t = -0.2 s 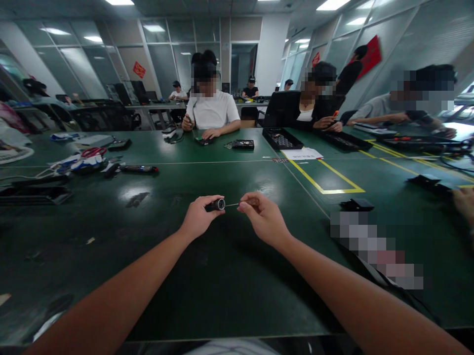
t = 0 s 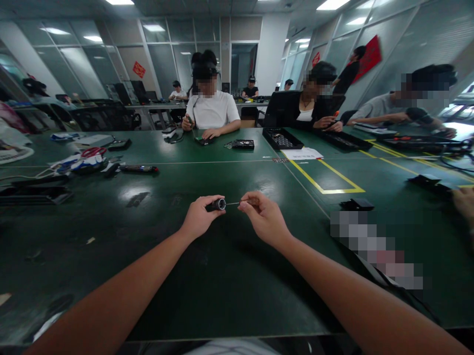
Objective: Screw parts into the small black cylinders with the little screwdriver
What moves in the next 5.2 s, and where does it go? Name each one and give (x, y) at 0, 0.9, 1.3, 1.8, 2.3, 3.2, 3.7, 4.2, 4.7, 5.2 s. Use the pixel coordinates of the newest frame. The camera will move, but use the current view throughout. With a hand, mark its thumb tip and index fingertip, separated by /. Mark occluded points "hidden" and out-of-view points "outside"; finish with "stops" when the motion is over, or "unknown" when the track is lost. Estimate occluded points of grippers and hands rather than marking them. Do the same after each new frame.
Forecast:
small black cylinder with silver rim: (218, 205) (217, 205) (217, 205) (216, 203) (215, 203) (217, 205) (218, 207) (218, 205) (209, 196) (214, 213)
small round metal insert: hidden hidden hidden hidden hidden hidden hidden (227, 205) (220, 218) hidden
left hand: (222, 211)/(224, 197) (223, 212)/(225, 198) (222, 211)/(224, 198) (222, 210)/(222, 196) (222, 210)/(222, 196) (224, 211)/(225, 198) (225, 214)/(227, 201) (225, 211)/(225, 198) (214, 196)/(216, 190) (224, 219)/(224, 214)
right hand: (242, 202)/(242, 202) (241, 204)/(240, 202) (242, 202)/(241, 202) (241, 203)/(239, 203) (241, 203)/(240, 204) (243, 201)/(242, 203) (246, 200)/(245, 203) stops

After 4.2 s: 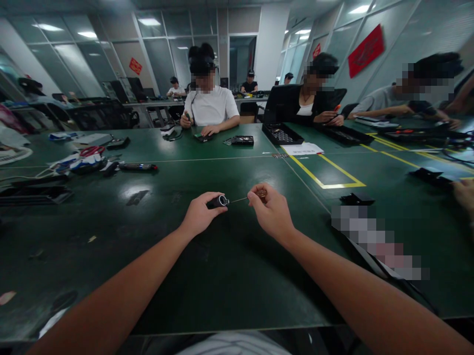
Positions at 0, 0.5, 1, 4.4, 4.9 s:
small red-handled screwdriver: (247, 198) (247, 197) (246, 199) (239, 203) (239, 203)
small black cylinder with silver rim: (218, 202) (208, 193) (213, 210) hidden hidden
small round metal insert: (227, 202) (220, 215) hidden hidden hidden
left hand: (225, 208)/(224, 195) (214, 193)/(215, 187) (223, 216)/(224, 211) unknown
right hand: (249, 193)/(249, 197) (249, 192)/(249, 196) (247, 193)/(248, 197) (241, 199)/(241, 201) (241, 199)/(240, 201)

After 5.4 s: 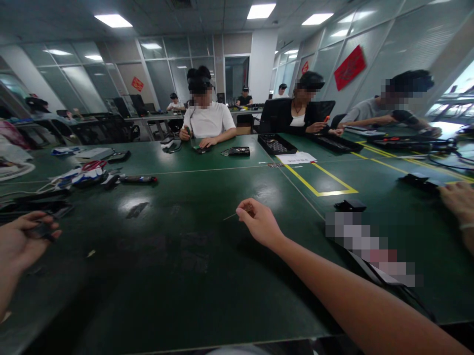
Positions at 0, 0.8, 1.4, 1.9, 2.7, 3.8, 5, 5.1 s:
right hand: (238, 209)/(237, 211) (239, 205)/(242, 211) (236, 212)/(235, 207) (232, 223)/(228, 218) (236, 212)/(233, 209) (242, 205)/(236, 200) (234, 215)/(230, 210) (234, 216)/(230, 208)

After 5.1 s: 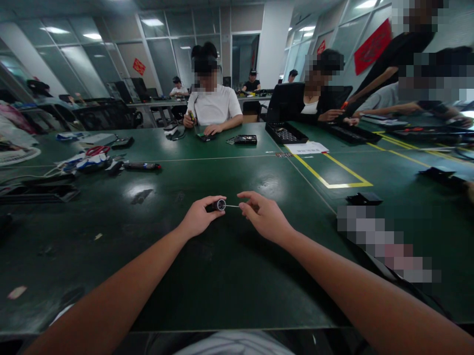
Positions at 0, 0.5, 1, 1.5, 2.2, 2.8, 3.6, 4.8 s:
small red-handled screwdriver: (240, 206) (243, 207) (241, 204) (241, 205) (244, 200) (248, 198) (244, 201) (240, 205)
right hand: (240, 205)/(236, 197) (246, 204)/(239, 194) (245, 197)/(239, 201) (244, 201)/(237, 197) (246, 194)/(246, 197) (253, 187)/(252, 194) (246, 198)/(244, 199) (243, 201)/(238, 203)

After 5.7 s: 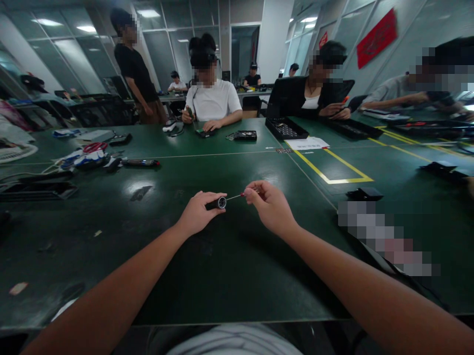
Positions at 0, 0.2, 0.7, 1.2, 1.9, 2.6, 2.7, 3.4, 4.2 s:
small black cylinder with silver rim: (218, 203) (220, 204) (219, 204) (217, 202) (217, 201) (217, 202) (218, 202) (212, 199) (216, 222)
small round metal insert: hidden hidden hidden hidden hidden (226, 203) (226, 205) (228, 230) (224, 224)
left hand: (224, 210)/(228, 196) (226, 211)/(231, 198) (225, 210)/(229, 196) (224, 207)/(226, 193) (223, 208)/(226, 194) (224, 208)/(226, 194) (224, 208)/(226, 194) (220, 205)/(221, 196) (224, 229)/(228, 224)
right hand: (247, 189)/(246, 191) (256, 178)/(254, 189) (243, 195)/(242, 196) (244, 195)/(241, 196) (246, 196)/(243, 196) stops

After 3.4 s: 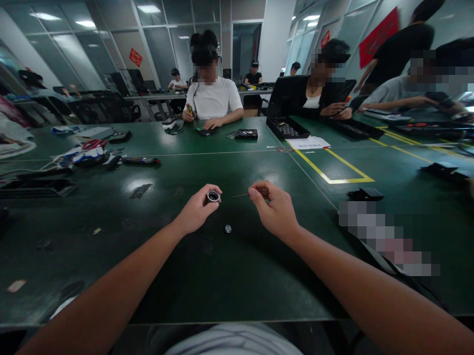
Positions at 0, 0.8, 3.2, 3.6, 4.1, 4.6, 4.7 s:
small red-handled screwdriver: (249, 194) (247, 198) (245, 197) (243, 199) (241, 201) (243, 196) (243, 195)
small black cylinder with silver rim: (212, 197) (216, 221) hidden hidden hidden hidden hidden
small black cylinder with silver rim: hidden hidden hidden hidden hidden (111, 193) (137, 184)
left hand: (220, 203)/(222, 194) (224, 228)/(228, 222) unknown

